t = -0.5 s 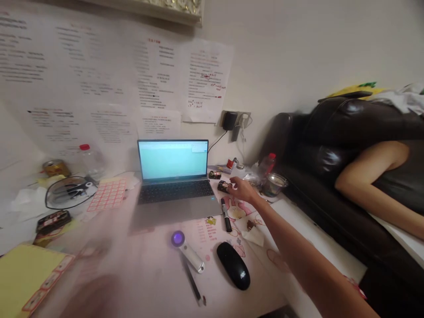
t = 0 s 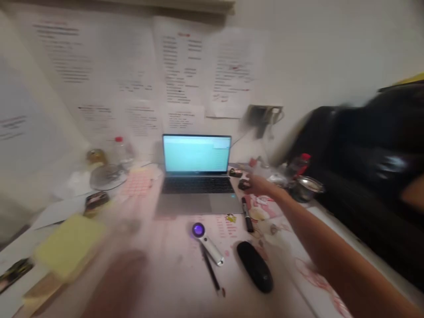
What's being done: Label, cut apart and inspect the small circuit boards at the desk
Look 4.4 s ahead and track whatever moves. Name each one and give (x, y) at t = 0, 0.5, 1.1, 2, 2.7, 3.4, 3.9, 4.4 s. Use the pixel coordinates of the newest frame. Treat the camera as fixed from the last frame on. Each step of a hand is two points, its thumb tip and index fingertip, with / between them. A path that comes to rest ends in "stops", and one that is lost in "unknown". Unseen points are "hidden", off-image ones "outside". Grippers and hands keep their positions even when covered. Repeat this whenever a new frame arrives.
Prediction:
small dark circuit board with metal shields: (244, 185) (218, 209) (132, 288) (133, 277) (132, 275) (134, 274) stops
left hand: (145, 273)/(150, 263) (148, 289)/(152, 276) (150, 308)/(161, 260) (140, 287)/(147, 250) (145, 284)/(150, 250) stops

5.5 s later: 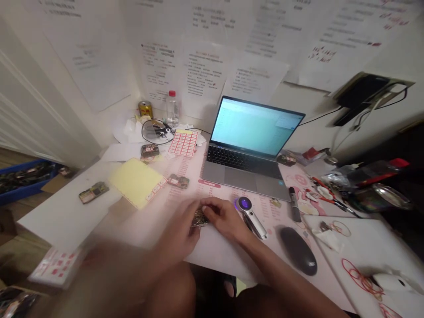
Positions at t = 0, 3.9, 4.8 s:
small dark circuit board with metal shields: (199, 216) (185, 280) outside
left hand: (194, 226)/(202, 199) (190, 310)/(195, 257) outside/(229, 312)
right hand: (204, 207)/(200, 210) (286, 235)/(286, 230) (253, 310)/(246, 305)

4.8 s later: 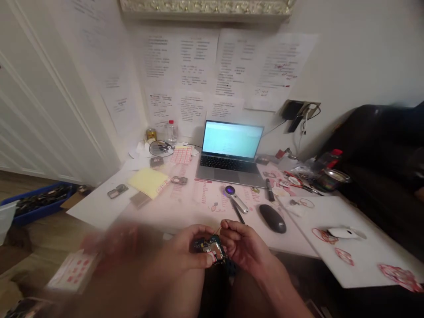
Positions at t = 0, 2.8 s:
small dark circuit board with metal shields: (211, 250) (236, 269)
left hand: (214, 259)/(214, 234) (230, 280)/(227, 249)
right hand: (223, 219)/(224, 229) (243, 239)/(249, 257)

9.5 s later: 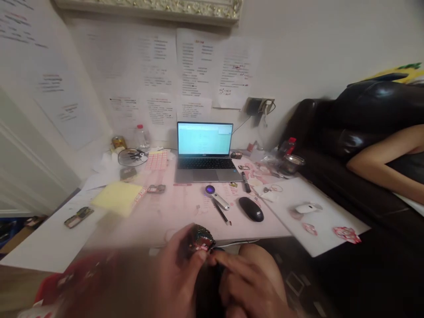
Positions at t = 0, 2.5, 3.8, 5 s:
small dark circuit board with metal shields: (199, 242) hidden (188, 220) hidden
right hand: (225, 309)/(226, 308) (283, 246)/(271, 243) (192, 233)/(189, 206) (275, 183)/(279, 179)

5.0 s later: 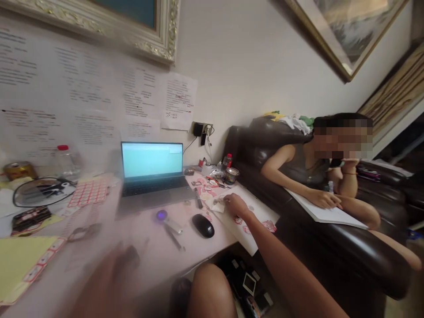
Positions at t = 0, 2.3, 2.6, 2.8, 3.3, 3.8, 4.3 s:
small dark circuit board with metal shields: hidden outside (136, 315) (131, 311) (135, 295) (137, 269) (141, 266)
slim black hand tool: (174, 238) (174, 238) (174, 238) (174, 238) (174, 238) (174, 244) (165, 248)
left hand: (128, 261)/(126, 246) outside (135, 314)/(139, 288) (128, 316)/(132, 290) (135, 308)/(135, 269) (132, 295)/(134, 257) (136, 285)/(136, 270)
right hand: (221, 198)/(224, 193) (158, 297)/(176, 305) outside outside (145, 310)/(126, 293) (172, 254)/(172, 241) (172, 240)/(175, 255)

